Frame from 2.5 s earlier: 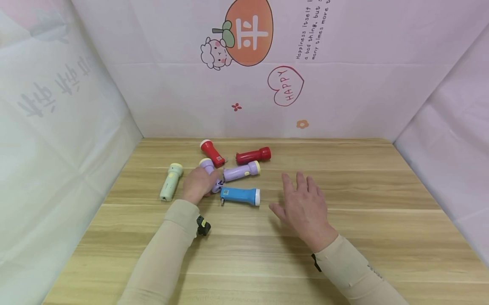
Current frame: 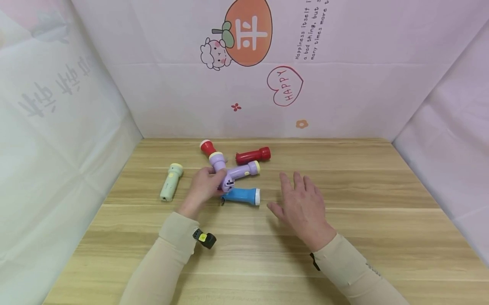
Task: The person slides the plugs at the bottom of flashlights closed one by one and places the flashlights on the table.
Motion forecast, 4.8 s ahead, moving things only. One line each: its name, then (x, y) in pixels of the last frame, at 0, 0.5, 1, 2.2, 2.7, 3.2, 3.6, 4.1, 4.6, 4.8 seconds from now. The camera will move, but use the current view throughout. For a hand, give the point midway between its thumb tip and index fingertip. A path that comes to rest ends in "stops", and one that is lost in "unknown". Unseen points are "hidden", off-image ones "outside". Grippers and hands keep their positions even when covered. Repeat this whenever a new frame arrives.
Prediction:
purple flashlight with yellow rim: (222, 171) (229, 172) (234, 172) (245, 175) stops
left hand: (228, 171) (235, 171) (242, 171) (253, 176) (256, 177) stops
right hand: (281, 190) (281, 189) (277, 188) (267, 190) (264, 192) (261, 192) stops

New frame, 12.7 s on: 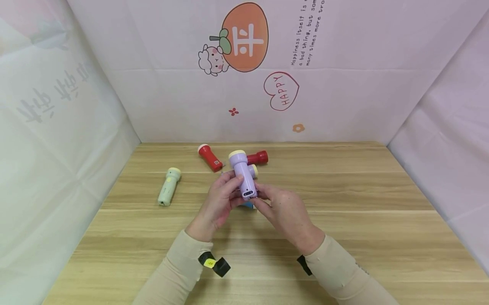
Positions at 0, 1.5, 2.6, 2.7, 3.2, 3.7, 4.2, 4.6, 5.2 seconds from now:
purple flashlight with yellow rim: (243, 175) (237, 175) (214, 173) (213, 173) (205, 174) (197, 178) (189, 183) (187, 185) (186, 185)
left hand: (248, 174) (242, 173) (220, 170) (218, 170) (210, 174) (202, 180) (196, 189) stops
right hand: (256, 194) (261, 195) (267, 192) stops

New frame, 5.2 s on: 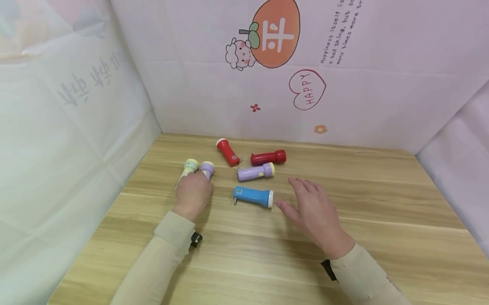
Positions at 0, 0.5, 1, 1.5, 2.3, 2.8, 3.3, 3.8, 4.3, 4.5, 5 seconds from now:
left hand: (210, 185) (207, 181) (205, 181) (204, 181) (205, 180) (213, 174) (221, 168) (226, 166) (229, 157) (232, 156) (237, 156)

